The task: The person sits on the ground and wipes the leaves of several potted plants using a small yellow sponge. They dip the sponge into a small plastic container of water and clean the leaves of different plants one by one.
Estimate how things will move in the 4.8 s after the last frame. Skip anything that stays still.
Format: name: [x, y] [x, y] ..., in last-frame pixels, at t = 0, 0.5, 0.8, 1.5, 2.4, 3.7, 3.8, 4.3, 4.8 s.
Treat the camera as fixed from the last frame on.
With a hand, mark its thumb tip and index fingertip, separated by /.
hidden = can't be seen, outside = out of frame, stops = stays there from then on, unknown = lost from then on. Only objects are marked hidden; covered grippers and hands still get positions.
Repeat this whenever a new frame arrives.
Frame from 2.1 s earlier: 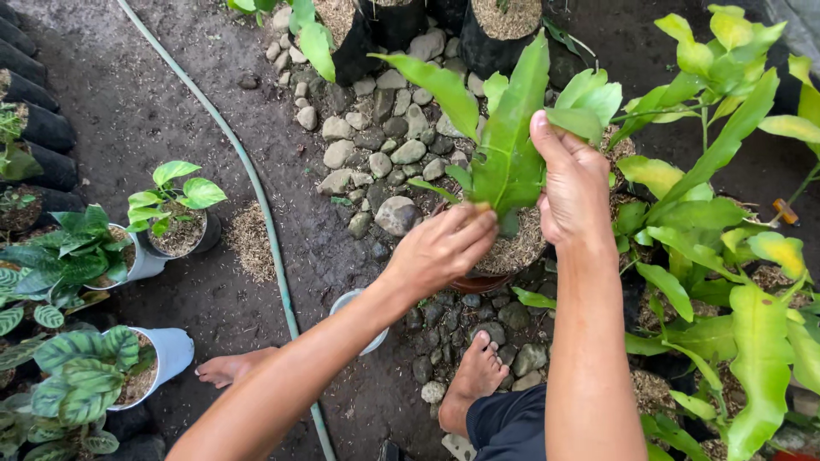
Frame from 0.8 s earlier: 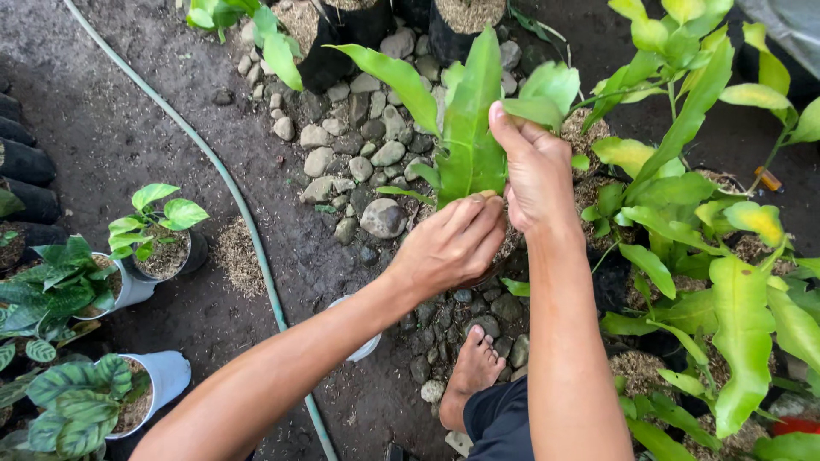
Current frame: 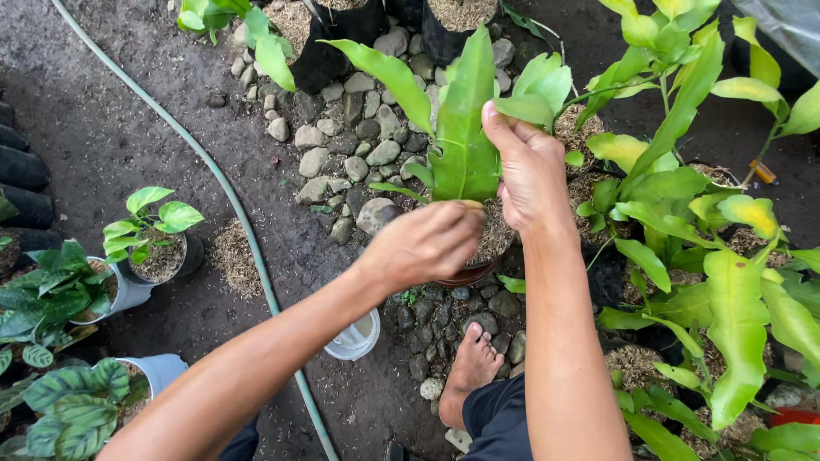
small yellow sponge: [471, 205] [486, 208] [483, 204] [477, 194] hidden [442, 182] [445, 189] hidden hidden
left hand: [452, 240]/[465, 225] [464, 247]/[470, 233] [422, 242]/[426, 229] [456, 232]/[465, 221] [344, 330]/[356, 321] [420, 224]/[436, 199] [424, 228]/[445, 203] [433, 237]/[448, 220] [447, 244]/[457, 228]

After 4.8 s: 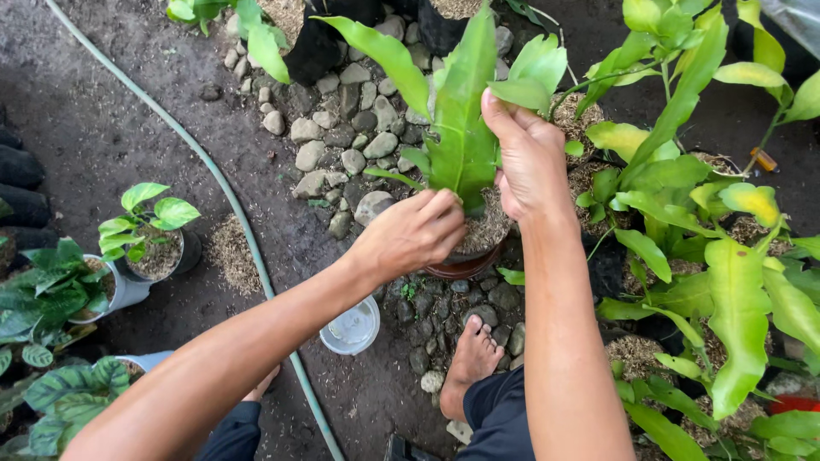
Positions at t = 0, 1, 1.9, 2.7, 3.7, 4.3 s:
left hand: [441, 236]/[450, 220] [465, 237]/[465, 225] [477, 237]/[474, 225] [351, 325]/[355, 318] [458, 205]/[480, 189] [453, 236]/[457, 223]

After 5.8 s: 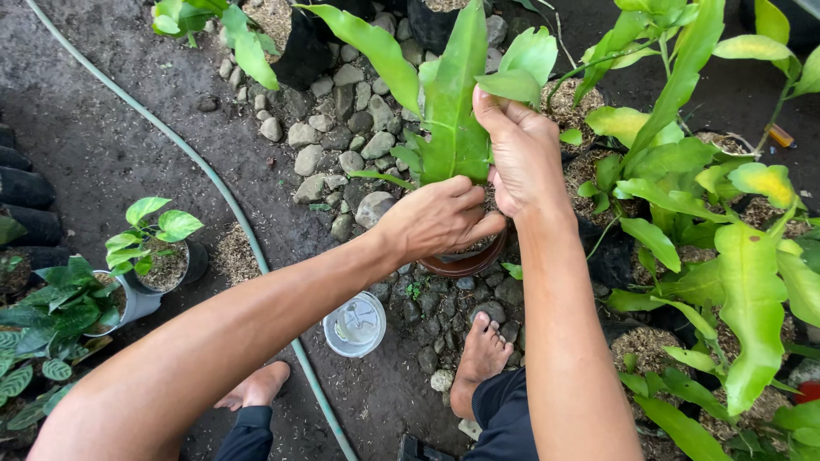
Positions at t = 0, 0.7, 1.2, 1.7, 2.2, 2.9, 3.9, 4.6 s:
small yellow sponge: hidden hidden [456, 187] [448, 123] [414, 185] [382, 246] [418, 96] [428, 60]
left hand: [467, 225]/[477, 216] [428, 234]/[441, 227] [451, 207]/[468, 192] [452, 169]/[460, 145] [355, 286]/[361, 277] [377, 264]/[381, 240] [412, 148]/[424, 101] [435, 120]/[448, 73]
right hand: [482, 89]/[469, 90] [488, 85]/[473, 89] [489, 85]/[475, 89] [485, 90]/[468, 98] [496, 64]/[478, 69] [478, 85]/[463, 85] [464, 99]/[445, 92] [450, 124]/[439, 96]

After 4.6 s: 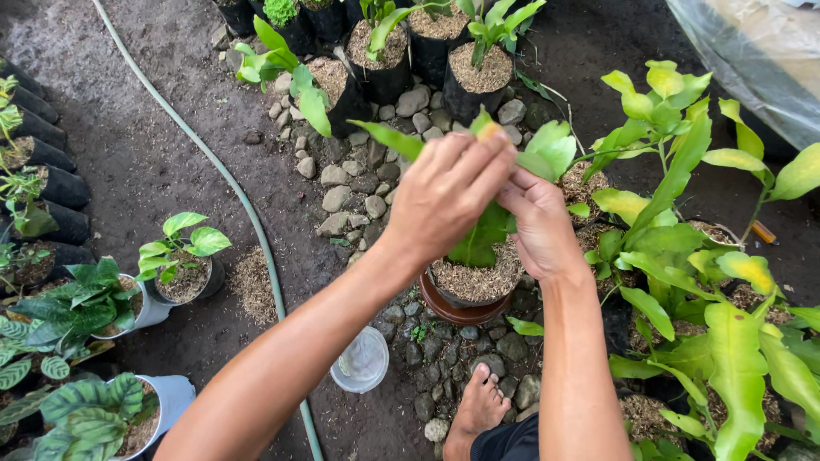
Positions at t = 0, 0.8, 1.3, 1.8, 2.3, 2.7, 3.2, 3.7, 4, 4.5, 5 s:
small yellow sponge: [489, 133] [505, 140] [451, 100] [498, 169] [476, 184] [486, 183] [483, 212] [480, 196] [500, 207] [517, 236] [511, 221]
left hand: [487, 177]/[505, 144] [490, 169]/[508, 145] [446, 127]/[469, 103] [497, 215]/[505, 183] [476, 197]/[477, 180] [486, 217]/[499, 188] [478, 239]/[489, 218] [472, 216]/[479, 185] [503, 223]/[492, 196] [495, 242]/[516, 221] [495, 238]/[509, 214]
right hand: [491, 181]/[482, 158] [497, 174]/[484, 155] [496, 175]/[485, 153] [525, 162]/[505, 148] [507, 164]/[502, 143] [507, 173]/[492, 162] [512, 170]/[496, 157] [515, 182]/[491, 162] [535, 176]/[494, 166] [541, 179]/[502, 171] [572, 171]/[491, 172]

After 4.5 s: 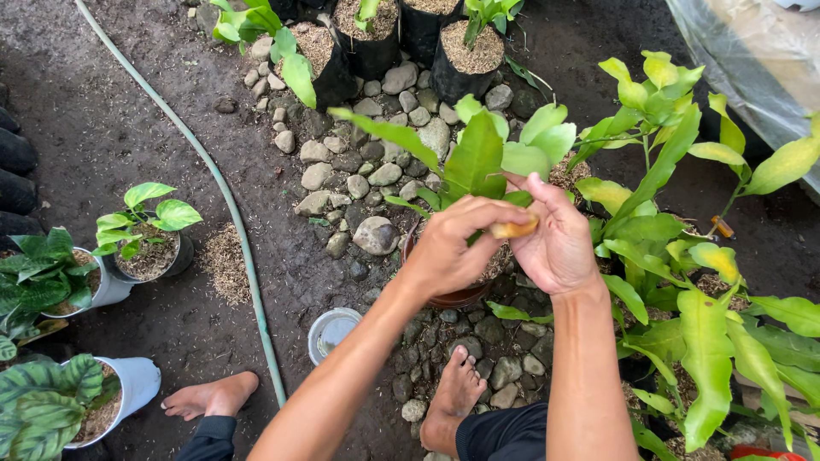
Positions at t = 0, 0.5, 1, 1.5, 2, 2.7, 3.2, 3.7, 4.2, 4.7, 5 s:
small yellow sponge: [515, 228] [511, 212] [482, 193] [477, 191] [489, 213] [379, 273] [413, 241] [455, 202] [467, 229] [495, 235] [476, 216]
left hand: [492, 232]/[516, 212] [493, 229]/[510, 205] [471, 207]/[481, 183] [475, 222]/[486, 198] [479, 241]/[493, 216] [368, 285]/[373, 273] [342, 345]/[343, 339] [441, 234]/[453, 213] [466, 235]/[462, 219] [487, 247]/[484, 226] [476, 227]/[471, 204]
right hand: [543, 173]/[502, 163] [574, 166]/[492, 163] [491, 202]/[481, 194] [500, 189]/[482, 203] [500, 185]/[488, 202] [496, 181]/[483, 199] [493, 185]/[479, 197] [489, 183]/[476, 202] [495, 178]/[480, 195] [498, 186]/[498, 214] [489, 190]/[492, 211]

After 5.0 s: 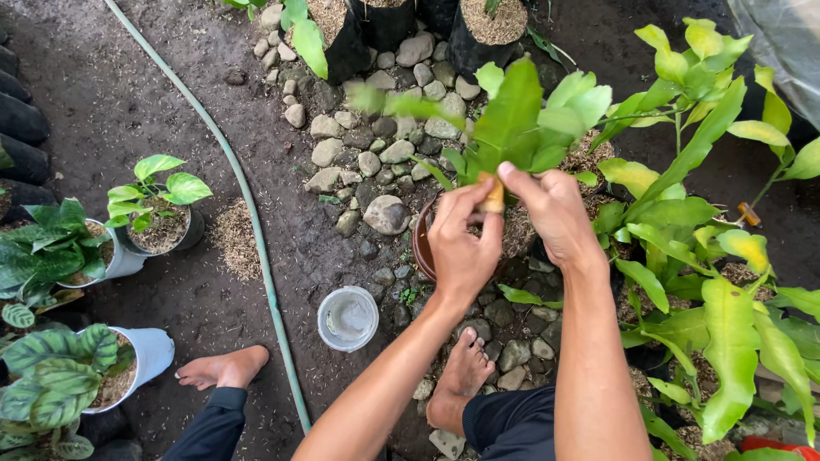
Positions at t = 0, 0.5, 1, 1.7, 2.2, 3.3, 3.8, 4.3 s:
small yellow sponge: [491, 195] [472, 200] [460, 163] [486, 167] [480, 194] [499, 214] [483, 219] [465, 224]
left hand: [490, 206]/[486, 182] [469, 213]/[477, 189] [441, 189]/[457, 170] [464, 185]/[482, 167] [461, 219]/[480, 193] [485, 242]/[501, 223] [454, 224]/[460, 215] [448, 237]/[470, 226]
right hand: [505, 168]/[508, 191] [497, 171]/[493, 163] [491, 177]/[488, 165] [493, 181]/[488, 162] [497, 171]/[491, 168] [504, 167]/[498, 166] [505, 169]/[497, 178] [511, 167]/[499, 171]

